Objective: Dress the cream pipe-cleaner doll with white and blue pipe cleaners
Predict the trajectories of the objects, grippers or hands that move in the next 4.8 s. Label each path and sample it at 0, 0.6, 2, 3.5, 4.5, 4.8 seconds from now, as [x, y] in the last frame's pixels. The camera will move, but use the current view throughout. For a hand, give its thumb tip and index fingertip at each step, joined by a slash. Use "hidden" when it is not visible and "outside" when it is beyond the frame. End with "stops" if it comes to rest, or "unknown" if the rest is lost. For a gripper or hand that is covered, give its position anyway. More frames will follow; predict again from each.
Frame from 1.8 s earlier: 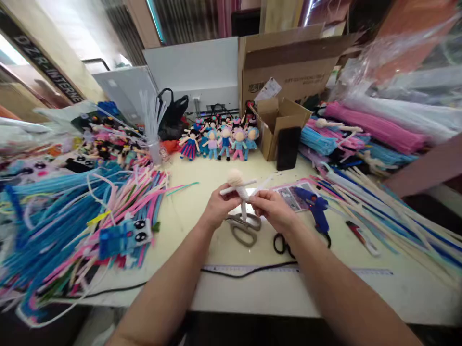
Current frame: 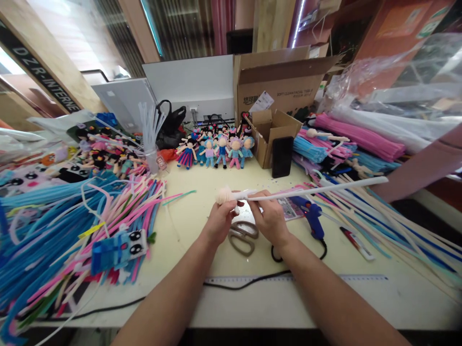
white pipe cleaner: [314, 189] [276, 183] [270, 166] [267, 164] [256, 178] [261, 180]

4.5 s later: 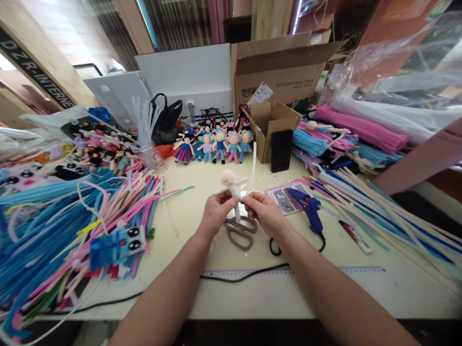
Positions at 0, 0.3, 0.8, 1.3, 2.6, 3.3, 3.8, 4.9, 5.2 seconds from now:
white pipe cleaner: [253, 173] [258, 175] [273, 160] [271, 156] [280, 174] [282, 201] [281, 174] [273, 174] [281, 173]
left hand: [240, 198]/[239, 196] [239, 198]/[240, 195] [240, 200]/[238, 188] [235, 194]/[234, 189] [231, 193]/[232, 189] [239, 196]/[237, 199] [237, 200]/[236, 196] [237, 195]/[235, 196] [236, 196]/[236, 191]

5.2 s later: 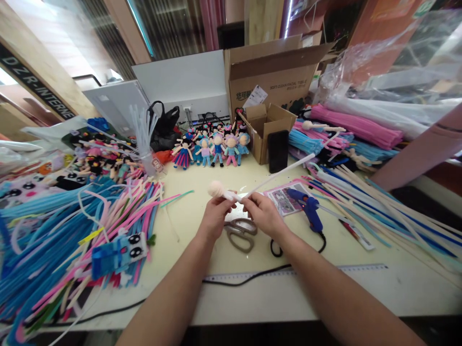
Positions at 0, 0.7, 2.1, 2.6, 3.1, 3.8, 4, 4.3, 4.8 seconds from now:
white pipe cleaner: [278, 174] [283, 166] [252, 183] [258, 166] [255, 172] [252, 178] [250, 183] [250, 179] [264, 210]
right hand: [243, 199]/[245, 208] [250, 193]/[254, 202] [240, 204]/[241, 210] [244, 199]/[246, 205] [243, 198]/[247, 206] [245, 197]/[250, 203] [245, 197]/[250, 203] [242, 200]/[246, 205] [244, 202]/[243, 207]

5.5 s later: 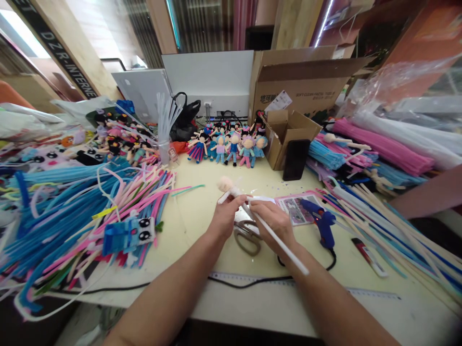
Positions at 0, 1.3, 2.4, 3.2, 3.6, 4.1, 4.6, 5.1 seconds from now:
cream pipe-cleaner doll: [235, 193] [242, 195] [254, 185] [238, 196] [239, 194] [246, 193] [244, 196] [242, 200]
white pipe cleaner: [278, 240] [275, 182] [282, 185] [281, 189] [282, 181] [286, 179] [262, 193] [256, 211]
left hand: [245, 197]/[247, 196] [253, 203]/[250, 203] [242, 197]/[244, 198] [250, 198]/[245, 198] [250, 198]/[244, 193] [251, 202]/[247, 193] [245, 191]/[253, 209] [246, 205]/[247, 208]
right hand: [256, 212]/[247, 212] [258, 202]/[262, 209] [265, 198]/[267, 204] [255, 204]/[252, 206] [254, 201]/[254, 207] [263, 198]/[266, 204] [264, 203]/[258, 206] [258, 204]/[250, 203]

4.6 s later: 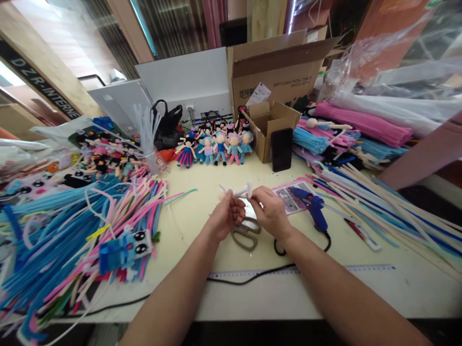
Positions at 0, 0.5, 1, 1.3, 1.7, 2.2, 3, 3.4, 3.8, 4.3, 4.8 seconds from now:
cream pipe-cleaner doll: [232, 195] [231, 199] [227, 198] [226, 197] [229, 195] [229, 193] [227, 198] [225, 199] [225, 197] [238, 188] [231, 197]
white pipe cleaner: [249, 189] [246, 208] [253, 202] [258, 185] [258, 171] [259, 172] [251, 180] [253, 185] [269, 177] [277, 173] [250, 206]
left hand: [233, 189]/[243, 206] [235, 203]/[237, 206] [238, 205]/[237, 204] [239, 206]/[238, 205] [243, 203]/[243, 203] [241, 201]/[240, 198] [238, 194]/[241, 200] [237, 195]/[237, 198] [237, 196]/[240, 197] [249, 203]/[253, 218] [232, 191]/[241, 207]
right hand: [252, 199]/[247, 202] [246, 201]/[239, 201] [246, 201]/[239, 201] [245, 201]/[240, 201] [244, 199]/[245, 203] [244, 198]/[246, 206] [248, 199]/[245, 204] [245, 199]/[243, 204] [245, 198]/[245, 203] [258, 190]/[256, 193] [248, 202]/[240, 201]

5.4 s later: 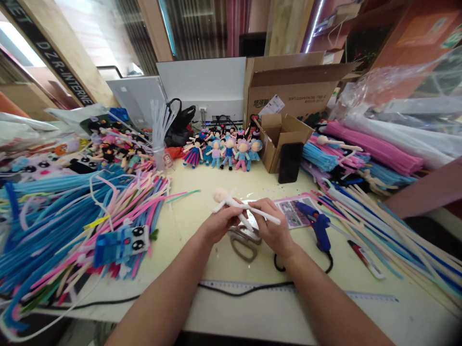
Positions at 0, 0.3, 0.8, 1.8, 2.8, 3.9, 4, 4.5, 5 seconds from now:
cream pipe-cleaner doll: [231, 202] [231, 201] [233, 201] [231, 205] [239, 196] [232, 204] [232, 203] [233, 200] [236, 196]
white pipe cleaner: [262, 213] [263, 210] [276, 191] [255, 201] [280, 180] [259, 207] [258, 204] [266, 188] [266, 183]
left hand: [243, 210]/[244, 211] [245, 210]/[247, 208] [245, 211]/[248, 207] [244, 200]/[243, 209] [254, 215]/[251, 221] [245, 209]/[248, 214] [247, 210]/[249, 212] [248, 208]/[247, 207] [247, 206]/[243, 207]
right hand: [254, 211]/[248, 209] [253, 210]/[247, 208] [252, 209]/[249, 210] [255, 208]/[253, 214] [261, 201]/[264, 207] [255, 210]/[249, 209] [255, 208]/[249, 210] [252, 206]/[254, 212] [255, 205]/[257, 210]

